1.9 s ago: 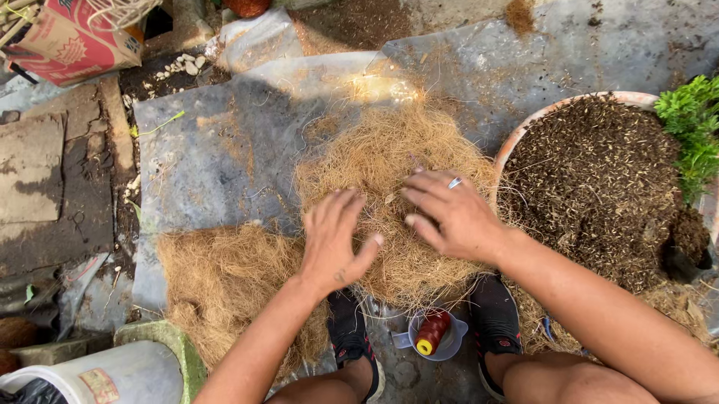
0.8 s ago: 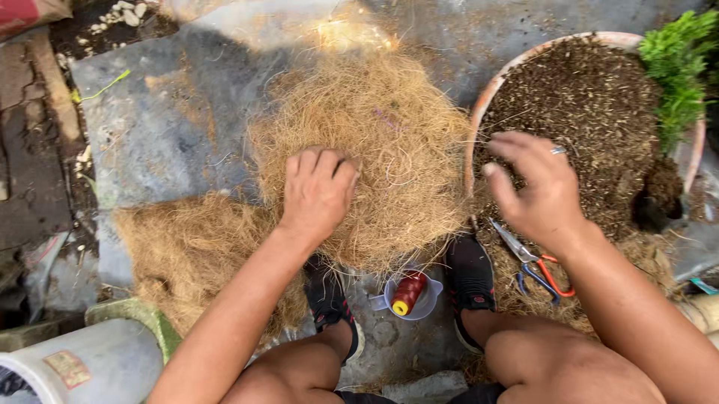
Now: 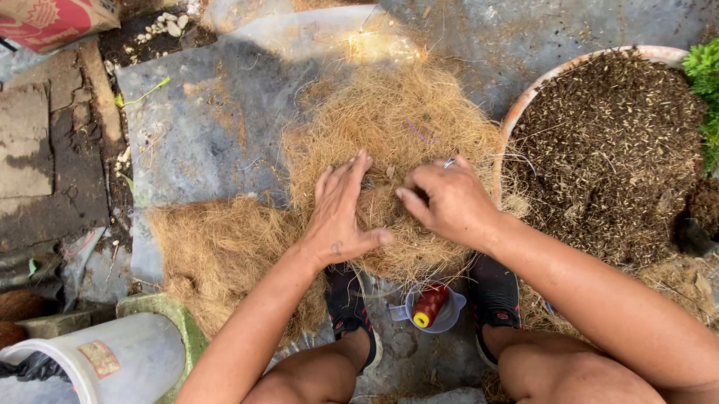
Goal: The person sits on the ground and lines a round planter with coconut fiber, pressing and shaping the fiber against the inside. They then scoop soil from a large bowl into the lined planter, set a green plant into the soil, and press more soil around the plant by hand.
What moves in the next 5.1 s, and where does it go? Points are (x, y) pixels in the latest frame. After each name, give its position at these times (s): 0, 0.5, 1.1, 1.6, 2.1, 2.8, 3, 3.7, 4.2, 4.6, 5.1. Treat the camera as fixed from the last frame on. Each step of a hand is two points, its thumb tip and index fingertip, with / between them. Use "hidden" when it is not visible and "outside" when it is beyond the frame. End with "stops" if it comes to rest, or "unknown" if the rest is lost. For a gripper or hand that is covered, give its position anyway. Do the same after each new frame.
small tuft of coconut fiber: hidden hidden hidden hidden (680, 284) (666, 279) (669, 279) (624, 299) outside (705, 264) (389, 111)
left hand: (385, 229)/(360, 149) (374, 197)/(388, 163) (411, 197)/(400, 150) (430, 205)/(417, 148) (377, 183)/(362, 147) (357, 186)/(345, 155) (359, 187)/(347, 157) (363, 189)/(352, 159) (368, 189)/(356, 156) (383, 193)/(372, 155) (350, 139)/(342, 111)
right hand: (402, 198)/(413, 195) (405, 227)/(403, 198) (415, 286)/(390, 237) (487, 167)/(479, 140) outside (637, 284)/(645, 285) (671, 280)/(674, 281) (607, 298)/(631, 287) outside outside/(711, 244) (407, 117)/(407, 110)

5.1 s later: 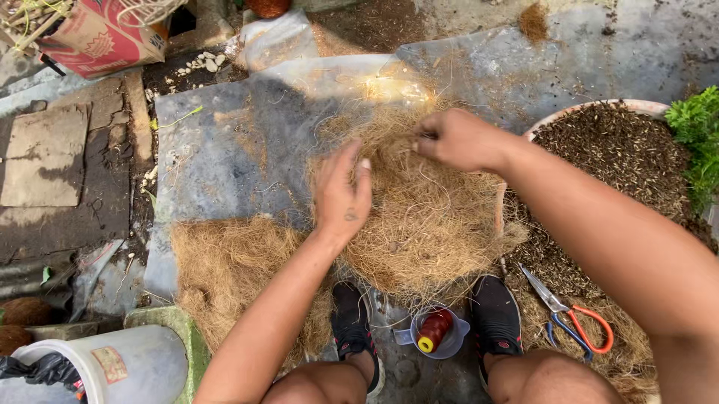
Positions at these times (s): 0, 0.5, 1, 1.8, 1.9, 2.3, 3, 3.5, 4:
small tuft of coconut fiber: (402, 144) (384, 137) (384, 147) hidden hidden hidden hidden hidden hidden
left hand: (366, 166)/(361, 142) (394, 180)/(379, 150) (407, 193)/(386, 152) (411, 197)/(397, 157) (411, 197)/(398, 157) (414, 196)/(400, 157) (417, 196)/(400, 156) (323, 168)/(333, 138) (448, 212)/(434, 168)
right hand: (418, 150)/(418, 144) (397, 153)/(393, 130) (408, 194)/(392, 155) (420, 126)/(404, 127) (420, 117)/(410, 119) (427, 120)/(404, 121) (444, 144)/(440, 139) (437, 178)/(441, 168) (515, 195)/(518, 186)

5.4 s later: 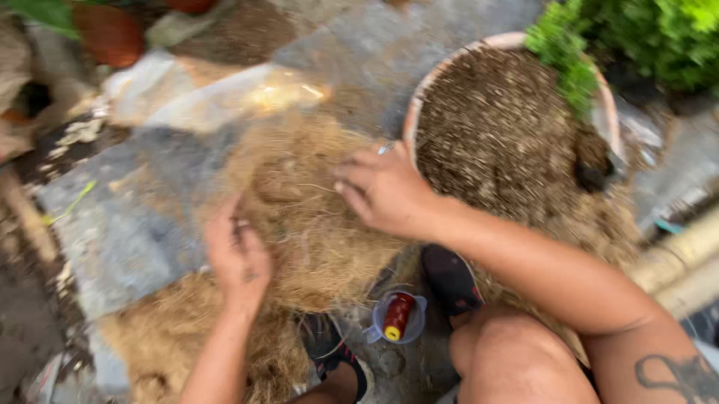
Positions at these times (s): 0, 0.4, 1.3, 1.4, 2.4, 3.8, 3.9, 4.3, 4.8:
large tuft of coconut fiber: hidden (609, 229) (617, 227) (631, 226) (609, 230) (590, 236) (593, 236) (584, 239) (608, 241)
left hand: (241, 224)/(238, 196) (290, 223)/(270, 192) (296, 239)/(284, 211) (296, 239)/(283, 212) (302, 247)/(287, 220) (337, 247)/(309, 201) stops
right hand: (350, 194)/(340, 175) (645, 162)/(646, 158) (628, 217)/(632, 209) (650, 219)/(656, 212) (613, 237)/(622, 220) (553, 245)/(570, 219) (547, 247)/(576, 218) (584, 225)/(589, 227) (626, 222)/(622, 218)

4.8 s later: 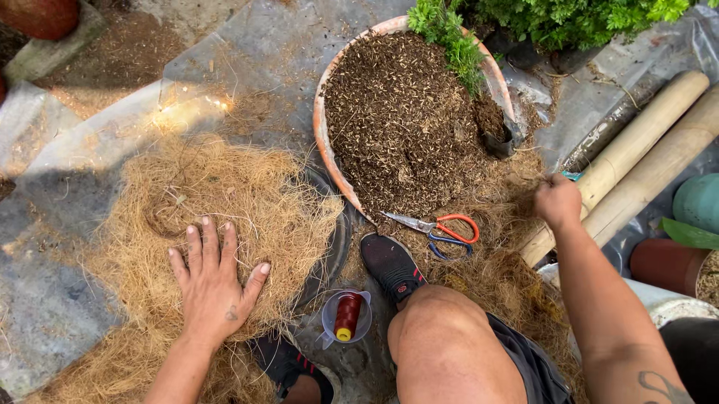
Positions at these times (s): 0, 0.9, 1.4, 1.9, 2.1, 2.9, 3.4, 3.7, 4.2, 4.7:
large tuft of coconut fiber: (526, 196) (532, 192) (595, 138) (296, 169) (261, 191) (280, 197) (303, 181) (298, 174) (279, 165) (278, 181)
left hand: (265, 265)/(227, 224) (265, 265)/(227, 224) (276, 256)/(230, 216) (231, 240)/(211, 209) (232, 239)/(215, 210) (272, 220)/(260, 195) (301, 217)/(277, 180) (307, 214)/(273, 177) (317, 220)/(262, 176) (286, 205)/(229, 166)
right hand: (536, 177)/(533, 173) (545, 194)/(550, 188) (575, 158)/(579, 147) (314, 172)/(304, 155) (276, 198)/(272, 165) (297, 197)/(295, 182) (311, 186)/(330, 156) (306, 188)/(315, 168) (282, 172)/(298, 152) (314, 176)/(330, 167)

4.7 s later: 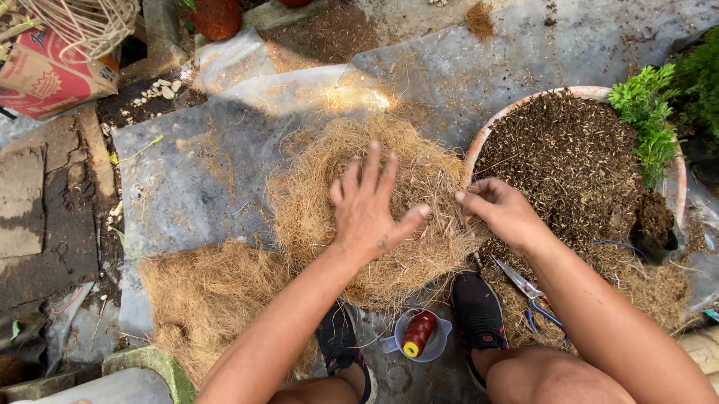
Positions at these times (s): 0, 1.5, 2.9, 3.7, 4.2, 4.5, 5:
handful of dark soil: hidden (586, 179) (553, 151) (361, 210) (365, 204) stops
left hand: (427, 208)/(389, 155) (329, 218)/(294, 184) (357, 228)/(332, 190) (370, 245)/(342, 202) (379, 263)/(328, 197) (376, 256)/(334, 194) (362, 242)/(323, 190)
right hand: (455, 194)/(466, 193) (570, 187)/(591, 160) (561, 137)/(553, 125) (373, 221)/(381, 168) (359, 250)/(343, 204) (370, 244)/(353, 196) (593, 183)/(654, 173)

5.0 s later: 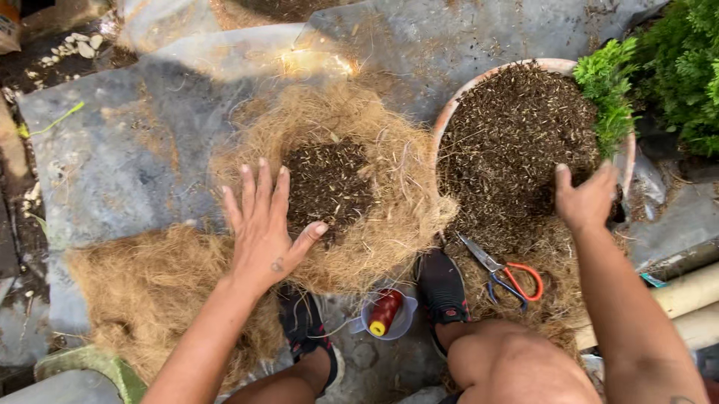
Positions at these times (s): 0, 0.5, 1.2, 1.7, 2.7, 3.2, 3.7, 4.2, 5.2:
handful of dark soil: hidden (549, 176) (463, 128) (319, 175) (329, 179) (329, 179) (329, 179) (329, 179) hidden
handful of dark soil: hidden hidden hidden hidden hidden hidden (518, 193) (585, 151) (348, 166)
left hand: (324, 225)/(279, 169) (330, 222)/(285, 165) (346, 222)/(304, 165) (356, 234)/(282, 162) (352, 247)/(294, 169) (349, 252)/(316, 182) (326, 262)/(307, 195) (296, 215)/(267, 173) (311, 204)/(265, 174)
right hand: (553, 158)/(607, 148) (537, 159)/(561, 139) (465, 122)/(457, 104) (315, 181)/(305, 131) (327, 222)/(315, 169) (539, 118)/(563, 98) (503, 178)/(550, 170) (561, 136)/(571, 127) (332, 168)/(350, 112)

